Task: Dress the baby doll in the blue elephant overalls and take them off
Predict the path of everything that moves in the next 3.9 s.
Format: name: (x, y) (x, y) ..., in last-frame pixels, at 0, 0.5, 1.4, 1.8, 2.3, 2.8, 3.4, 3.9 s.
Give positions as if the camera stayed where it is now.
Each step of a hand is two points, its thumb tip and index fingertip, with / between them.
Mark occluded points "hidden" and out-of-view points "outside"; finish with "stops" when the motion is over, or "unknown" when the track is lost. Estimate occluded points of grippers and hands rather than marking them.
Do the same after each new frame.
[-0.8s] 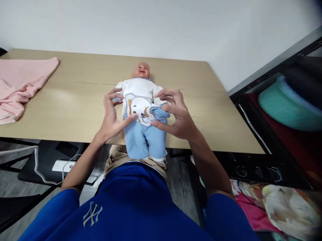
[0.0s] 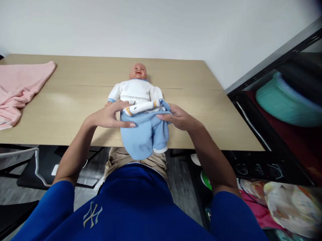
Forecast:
blue elephant overalls: (144, 127) (143, 127) (143, 130) (142, 131) (140, 128) (139, 116) (129, 126) (131, 122)
left hand: (137, 128)/(131, 120) (140, 122)/(136, 115) unknown
right hand: (152, 117)/(149, 115) (143, 136)/(135, 118) (145, 124)/(136, 122) (140, 131)/(137, 123) (141, 127)/(140, 122) (140, 116)/(140, 109) (129, 130)/(129, 123) (131, 123)/(129, 114)

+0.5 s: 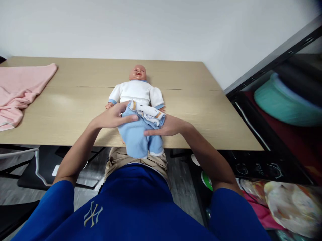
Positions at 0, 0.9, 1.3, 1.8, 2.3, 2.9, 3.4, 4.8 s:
blue elephant overalls: (143, 127) (143, 130) (142, 131) (140, 128) (139, 116) (129, 126) (132, 122) (140, 118)
right hand: (143, 136)/(135, 118) (145, 123)/(136, 122) (140, 131)/(137, 123) (141, 127)/(140, 122) (140, 116)/(140, 109) (129, 130)/(129, 123) (131, 124)/(129, 114) (147, 120)/(148, 123)

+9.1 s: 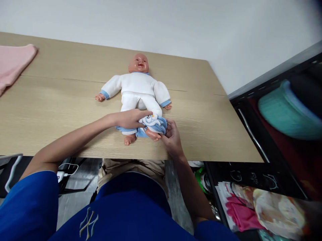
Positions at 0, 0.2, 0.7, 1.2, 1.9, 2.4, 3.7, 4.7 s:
blue elephant overalls: (148, 125) (148, 125) (148, 122) (142, 119) (139, 113) (140, 111) (137, 115) (139, 113)
baby doll: (138, 93) (137, 93) (138, 94) (138, 94) (138, 94) (140, 95) (139, 102) (140, 101)
left hand: (143, 126)/(149, 123) (144, 129)/(148, 128) (148, 127)/(145, 124) (130, 121)/(126, 116) (125, 97)/(119, 99) (126, 97)/(123, 98) (123, 98)/(120, 98) unknown
right hand: (154, 131)/(160, 121) (154, 130)/(155, 121) (158, 131)/(152, 118) (160, 106)/(158, 111) (150, 98)/(152, 99) (153, 98)/(154, 102) (154, 102)/(157, 106) (158, 98)/(151, 99)

